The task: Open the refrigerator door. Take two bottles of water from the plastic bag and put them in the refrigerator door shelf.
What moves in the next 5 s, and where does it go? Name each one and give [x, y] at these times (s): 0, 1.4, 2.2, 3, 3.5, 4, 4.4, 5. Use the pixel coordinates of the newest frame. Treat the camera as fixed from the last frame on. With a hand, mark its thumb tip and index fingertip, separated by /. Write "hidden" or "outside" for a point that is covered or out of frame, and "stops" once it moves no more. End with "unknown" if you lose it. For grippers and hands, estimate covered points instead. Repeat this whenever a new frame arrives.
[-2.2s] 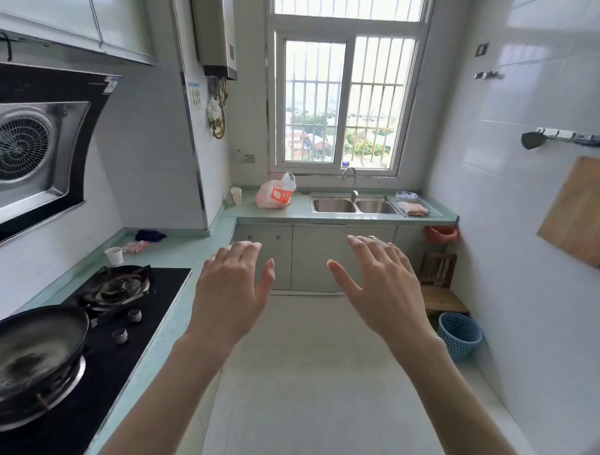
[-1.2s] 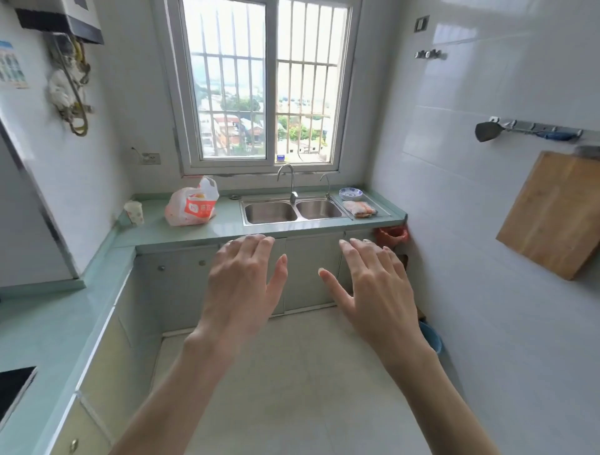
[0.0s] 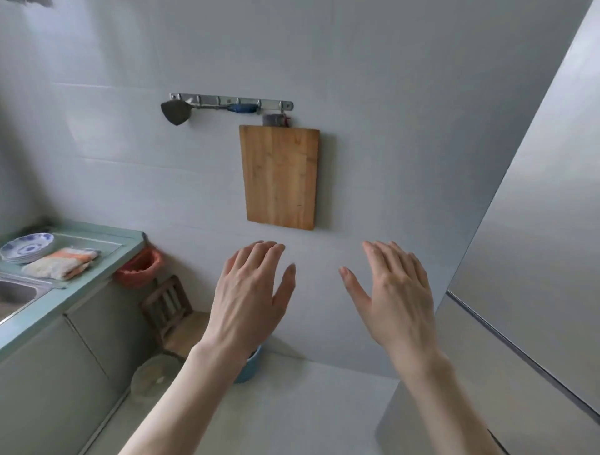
left hand: [288, 266]/[278, 251] [485, 191]/[489, 178] [506, 189]/[502, 154] [440, 240]/[465, 213] [445, 296]/[481, 256] [583, 387]/outside unknown
right hand: [348, 268]/[370, 246] [513, 200]/[558, 179] [521, 196]/[568, 175] [449, 180]/[465, 137] [485, 270]/[575, 205] outside unknown

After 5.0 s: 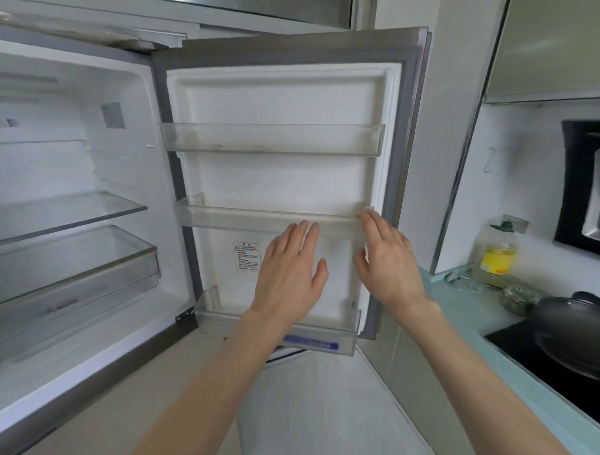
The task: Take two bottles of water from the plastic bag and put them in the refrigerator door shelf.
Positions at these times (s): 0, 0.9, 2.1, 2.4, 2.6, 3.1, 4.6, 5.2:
refrigerator door: [284, 197] [261, 204] hidden hidden hidden hidden hidden hidden
left hand: [319, 260]/[311, 227] [325, 332]/[321, 312] unknown
right hand: [365, 254]/[363, 218] [393, 348]/[417, 323] unknown

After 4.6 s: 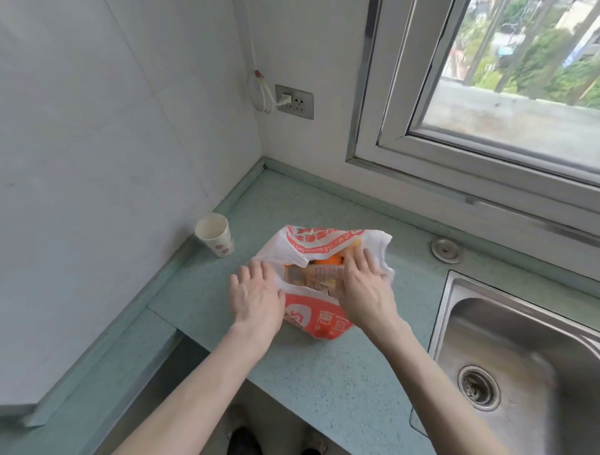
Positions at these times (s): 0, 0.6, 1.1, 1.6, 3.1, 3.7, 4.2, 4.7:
white and red plastic bag: [321, 280] [324, 276] [316, 271] [314, 270] [309, 270] [303, 272] stops
clear water bottle with red cap: [321, 276] [321, 276] [321, 276] [313, 274] [357, 263] [372, 259] [375, 256] [422, 258]
water bottle with red and white label: hidden [307, 284] [307, 284] [307, 284] [307, 284] [324, 292] [320, 251] [305, 212]
left hand: [280, 284]/[262, 262] [310, 265]/[313, 248] [285, 286]/[288, 254] [289, 283]/[286, 239] [308, 275]/[305, 267] [303, 305]/[314, 285] [321, 284]/[310, 257] [336, 257]/[321, 225]
right hand: [343, 275]/[351, 248] [340, 264]/[333, 239] [342, 260]/[351, 222] [321, 282]/[322, 261] [333, 290]/[341, 253] [344, 273]/[361, 246] [351, 263]/[373, 250] [406, 257]/[423, 240]

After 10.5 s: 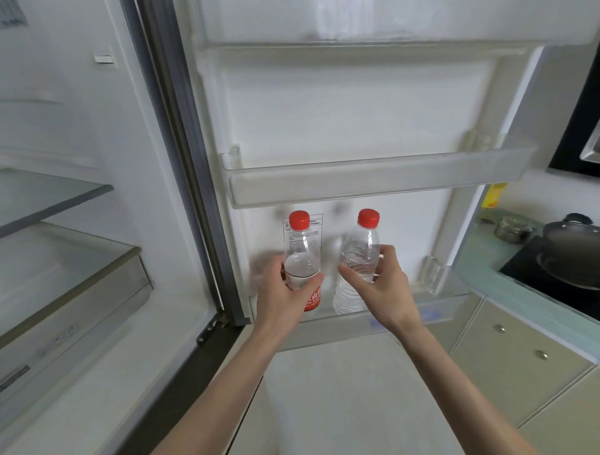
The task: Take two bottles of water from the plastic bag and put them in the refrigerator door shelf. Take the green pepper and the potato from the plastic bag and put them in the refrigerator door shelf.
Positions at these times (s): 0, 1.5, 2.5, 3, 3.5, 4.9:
water bottle with red and white label: [302, 265] [308, 281] hidden hidden hidden hidden
left hand: [322, 274]/[300, 259] [387, 314]/[366, 283] unknown
right hand: [340, 269]/[363, 255] [479, 317]/[497, 281] unknown

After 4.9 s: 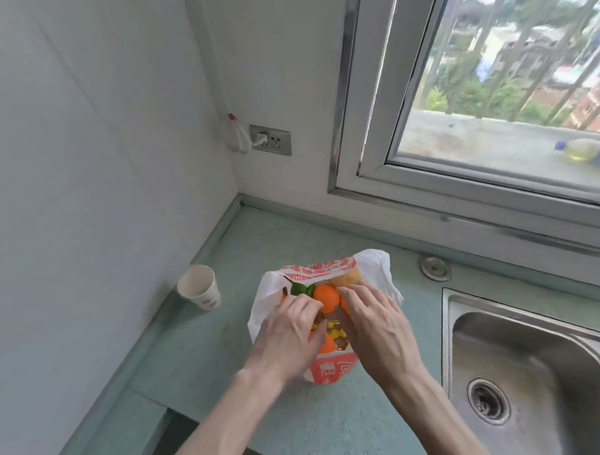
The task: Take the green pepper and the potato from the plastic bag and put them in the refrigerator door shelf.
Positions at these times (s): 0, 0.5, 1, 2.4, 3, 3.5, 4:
white and red plastic bag: [323, 314] [326, 314] [329, 299] [319, 315] stops
green pepper: [301, 290] [302, 283] [304, 276] [318, 296] [303, 286] [344, 348] [559, 425]
potato: [346, 278] [346, 278] [333, 272] [352, 282] [380, 286] [454, 352] outside
left hand: [323, 318]/[320, 312] [313, 286]/[313, 280] [301, 273]/[295, 251] [325, 317]/[323, 272] [335, 315]/[298, 247] [379, 413]/[356, 326] outside
right hand: [337, 308]/[340, 300] [333, 288]/[326, 265] [333, 281]/[329, 250] [341, 289]/[354, 258] [361, 303]/[392, 258] [441, 394]/[489, 348] outside

